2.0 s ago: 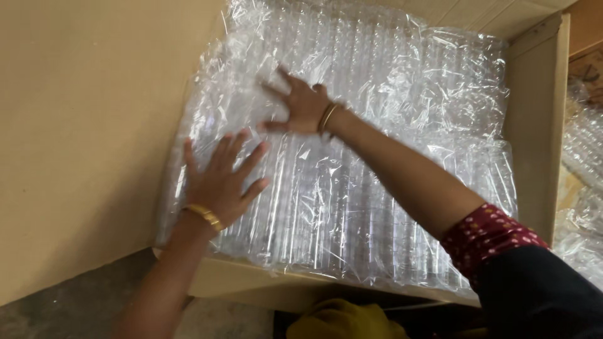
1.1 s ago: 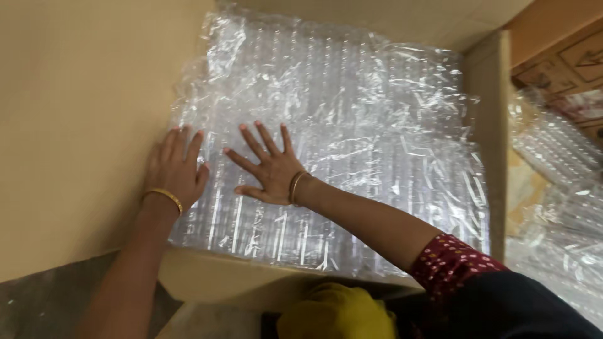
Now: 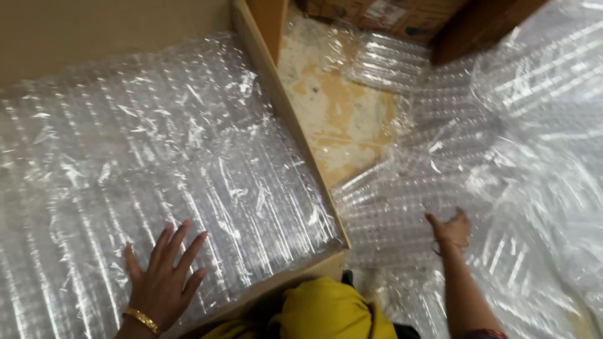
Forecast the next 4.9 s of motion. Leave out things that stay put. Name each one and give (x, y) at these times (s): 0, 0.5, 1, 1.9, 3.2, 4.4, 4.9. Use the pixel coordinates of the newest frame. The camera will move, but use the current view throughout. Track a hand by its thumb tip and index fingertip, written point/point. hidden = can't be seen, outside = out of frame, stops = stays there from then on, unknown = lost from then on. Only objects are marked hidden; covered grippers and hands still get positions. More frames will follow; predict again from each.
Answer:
clear plastic tray pack: (424, 202) (414, 149) (236, 198) (240, 207) hidden hidden hidden
clear plastic tray pack: hidden (401, 205) (396, 198) (242, 182) (206, 78) (212, 85) (196, 84)
left hand: (205, 264)/(201, 230) (337, 139)/(334, 128) (214, 211)/(179, 196) (196, 198)/(180, 197) (196, 100)/(187, 112) (179, 125)/(186, 92) (204, 118)/(186, 96)
right hand: (427, 216)/(463, 212) (446, 179)/(463, 164) (415, 185)/(414, 165) (275, 169)/(301, 141) (260, 75)/(256, 40) (274, 86)/(267, 67) (255, 95)/(254, 64)

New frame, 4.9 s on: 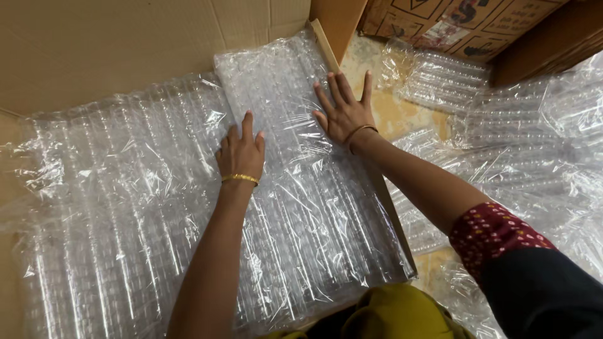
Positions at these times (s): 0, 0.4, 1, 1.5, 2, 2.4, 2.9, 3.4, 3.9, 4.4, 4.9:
clear plastic tray pack: (278, 105) (291, 105) stops
clear plastic tray pack: hidden (426, 180) (419, 139) (421, 163) (278, 212) (267, 234) hidden hidden hidden hidden hidden
clear plastic tray pack: hidden hidden hidden (562, 178) (505, 127) (285, 211) (229, 167) (170, 116) (195, 131) (194, 127) (191, 121)
left hand: (264, 133)/(249, 110) (340, 129)/(339, 99) (386, 164)/(408, 131) (352, 215)/(338, 177) (243, 246)/(225, 236) (217, 237)/(228, 241) (188, 210)/(159, 164) (130, 127)/(126, 117) (147, 136)/(151, 158) (161, 134)/(132, 106) (202, 121)/(180, 95)
right hand: (314, 112)/(315, 82) (439, 178)/(448, 176) (409, 144)/(424, 140) (478, 184)/(492, 163) (496, 178)/(517, 148) (319, 196)/(341, 152) (285, 151)/(297, 99) (203, 107)/(222, 45) (214, 113)/(205, 68) (220, 113)/(224, 80) (448, 157)/(447, 149)

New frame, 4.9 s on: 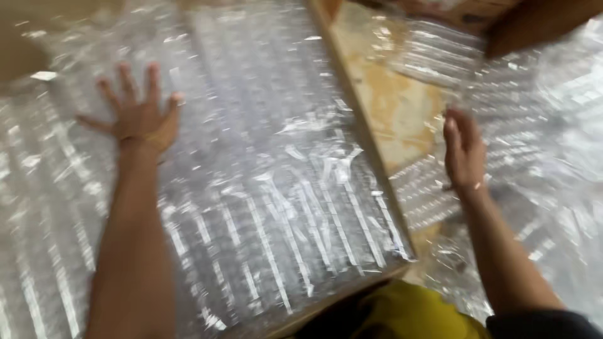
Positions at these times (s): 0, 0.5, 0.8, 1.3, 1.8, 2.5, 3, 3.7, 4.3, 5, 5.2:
clear plastic tray pack: hidden (486, 213) (469, 146) (506, 219) (242, 205) (256, 224) hidden hidden hidden hidden hidden
clear plastic tray pack: hidden hidden hidden outside (488, 121) (262, 192) (195, 172) (15, 110) (39, 123) (20, 111) (44, 122)
left hand: (175, 96)/(148, 65) (230, 123)/(211, 84) (356, 172)/(390, 137) (431, 213)/(420, 170) (205, 193)/(185, 197) (215, 218)/(184, 186) (143, 208)/(110, 184) outside outside outside outside
right hand: (445, 132)/(443, 123) (407, 223)/(406, 224) (410, 183)/(414, 184) (597, 200)/outside (499, 151)/(529, 132) (308, 176)/(324, 134) (240, 151)/(254, 90) (86, 113)/(84, 37) (88, 120)/(117, 59) (54, 95)/(34, 43) (82, 107)/(61, 69)

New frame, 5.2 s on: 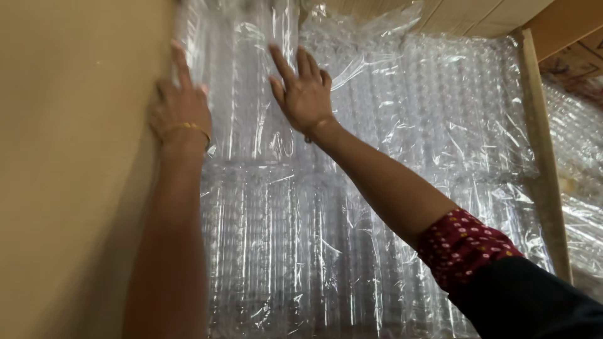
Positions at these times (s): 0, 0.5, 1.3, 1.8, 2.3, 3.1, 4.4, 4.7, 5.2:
clear plastic tray pack: hidden hidden hidden hidden hidden hidden (231, 51) (236, 68) (240, 67)
clear plastic tray pack: (240, 85) (239, 90) (238, 91) (244, 83) (242, 81) (336, 15) (408, 96) stops
left hand: (202, 92)/(170, 55) (237, 96)/(219, 66) (218, 198)/(191, 198) (242, 202)/(209, 187) (224, 197)/(202, 170) (201, 130)/(181, 116) (200, 98)/(153, 68) (210, 107)/(169, 78) (215, 129)/(182, 107)
right hand: (274, 83)/(276, 49) (253, 110)/(253, 69) (211, 150)/(181, 122) (219, 146)/(190, 121) (229, 154)/(192, 120) outside (277, 45)/outside (284, 61)/outside (288, 58)/(317, 6)

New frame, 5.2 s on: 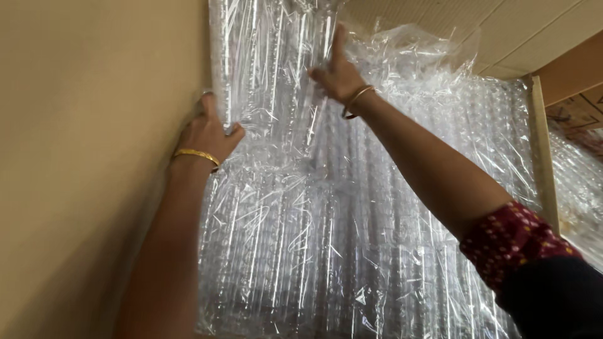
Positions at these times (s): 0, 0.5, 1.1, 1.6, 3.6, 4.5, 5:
clear plastic tray pack: (273, 75) (344, 61) (436, 129) (436, 129) (436, 129) (438, 127) (351, 140)
clear plastic tray pack: (259, 245) (260, 244) outside outside (274, 109) (269, 112) (269, 112)
left hand: (236, 130)/(207, 106) (241, 196)/(211, 177) (184, 317)/(137, 282) outside (233, 53)/(229, 46) (298, 111)/(294, 86) (283, 144)/(254, 112)
right hand: (313, 74)/(345, 32) (428, 1)/outside (336, 114)/(345, 79) (250, 159)/(257, 140) (293, 101)/(326, 47) (468, 108)/(513, 85) (380, 123)/(399, 81)

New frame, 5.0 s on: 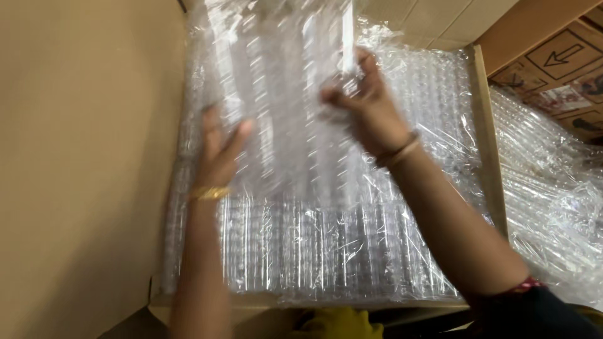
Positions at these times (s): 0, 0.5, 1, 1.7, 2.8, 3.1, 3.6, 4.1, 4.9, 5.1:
large cardboard box: (325, 169) (325, 169) (325, 169) (325, 169) (325, 169) (328, 166) (313, 172) (299, 167) (314, 173) (304, 171)
clear plastic tray pack: (287, 108) (232, 228) (238, 232) (238, 232) (238, 232) (238, 232) hidden hidden hidden hidden
clear plastic tray pack: hidden (370, 133) (372, 125) (249, 73) (252, 95) (235, 89) hidden hidden hidden hidden
left hand: (246, 126)/(219, 99) (199, 235)/(176, 207) (249, 216)/(231, 184) (209, 77)/(151, 27) (215, 76)/(196, 35) (134, 138)/(66, 79) (318, 239)/(301, 197) (305, 233)/(297, 201) (299, 222)/(292, 192) (198, 218)/(170, 201)
right hand: (331, 98)/(350, 58) (277, 228)/(273, 194) (397, 116)/(431, 98) (295, 65)/(338, 7) (260, 95)/(271, 61) (522, 171)/(534, 161) (474, 199)/(465, 188) (465, 249)/(464, 253) (542, 291)/(562, 266) (395, 283)/(399, 259)

